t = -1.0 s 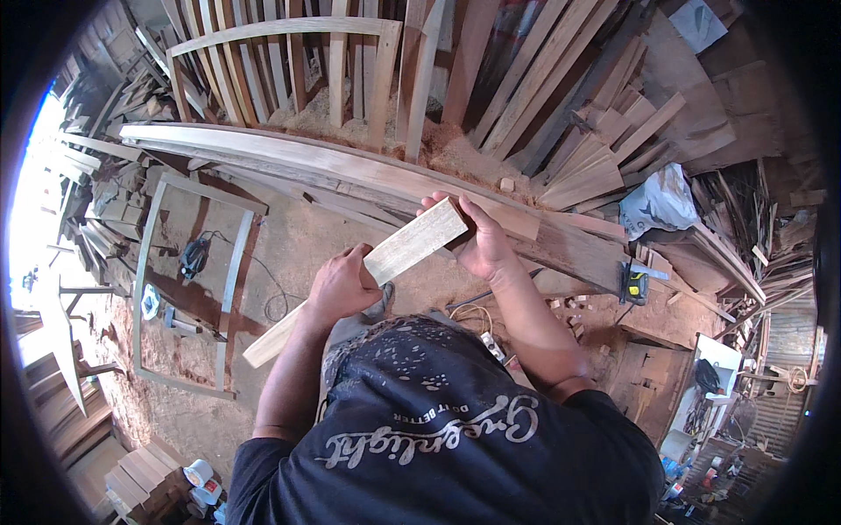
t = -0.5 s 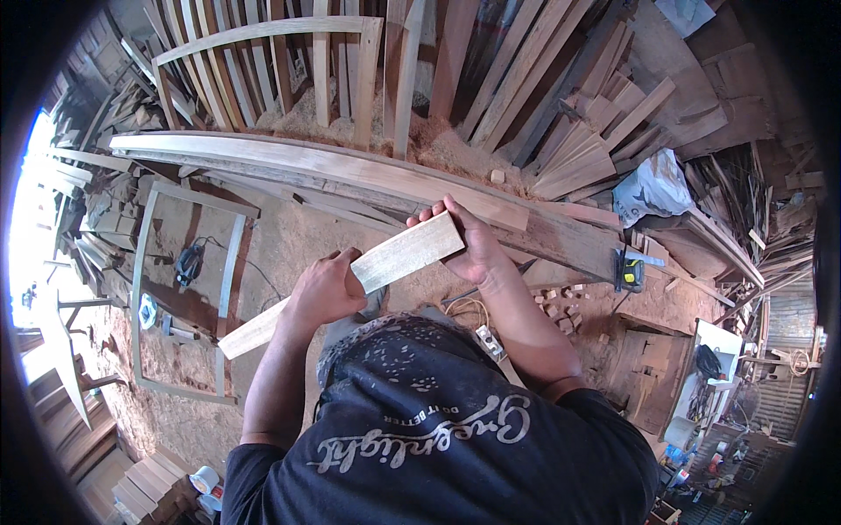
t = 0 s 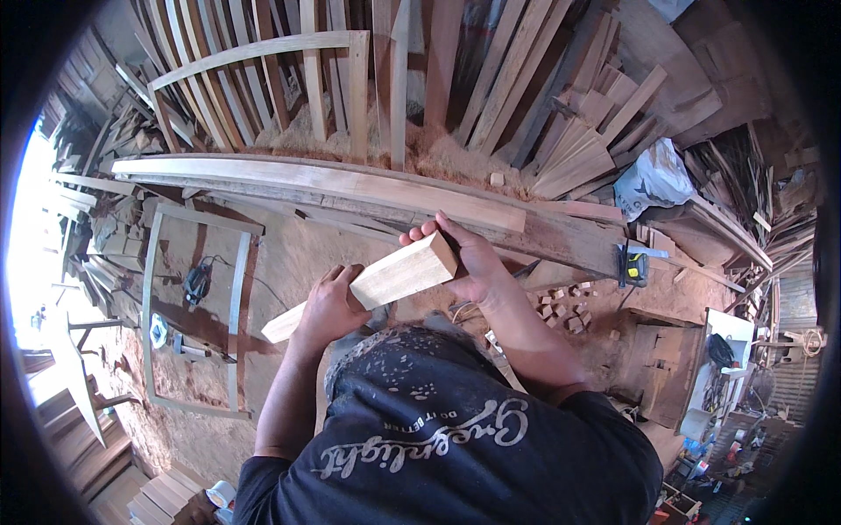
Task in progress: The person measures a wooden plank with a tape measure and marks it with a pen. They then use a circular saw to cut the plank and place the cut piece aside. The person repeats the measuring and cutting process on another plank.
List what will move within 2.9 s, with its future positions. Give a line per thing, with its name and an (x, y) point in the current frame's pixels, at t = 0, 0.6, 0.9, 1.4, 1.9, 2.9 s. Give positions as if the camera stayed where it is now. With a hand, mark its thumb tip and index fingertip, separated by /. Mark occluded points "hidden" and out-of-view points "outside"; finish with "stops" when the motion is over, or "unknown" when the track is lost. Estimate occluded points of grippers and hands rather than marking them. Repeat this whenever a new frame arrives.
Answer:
short pale wooden plank: (357, 291) (375, 290) (377, 295) (385, 311) (372, 256) (252, 211)
left hand: (366, 310)/(362, 270) (382, 310)/(380, 270) (383, 317)/(382, 277) (392, 327)/(392, 291) (385, 270)/(373, 237) (189, 176)/(213, 167)
right hand: (443, 213)/(429, 229) (482, 208)/(448, 207) (475, 223)/(458, 217) (481, 244)/(475, 254) (405, 271)/(409, 237) (383, 266)/(396, 256)

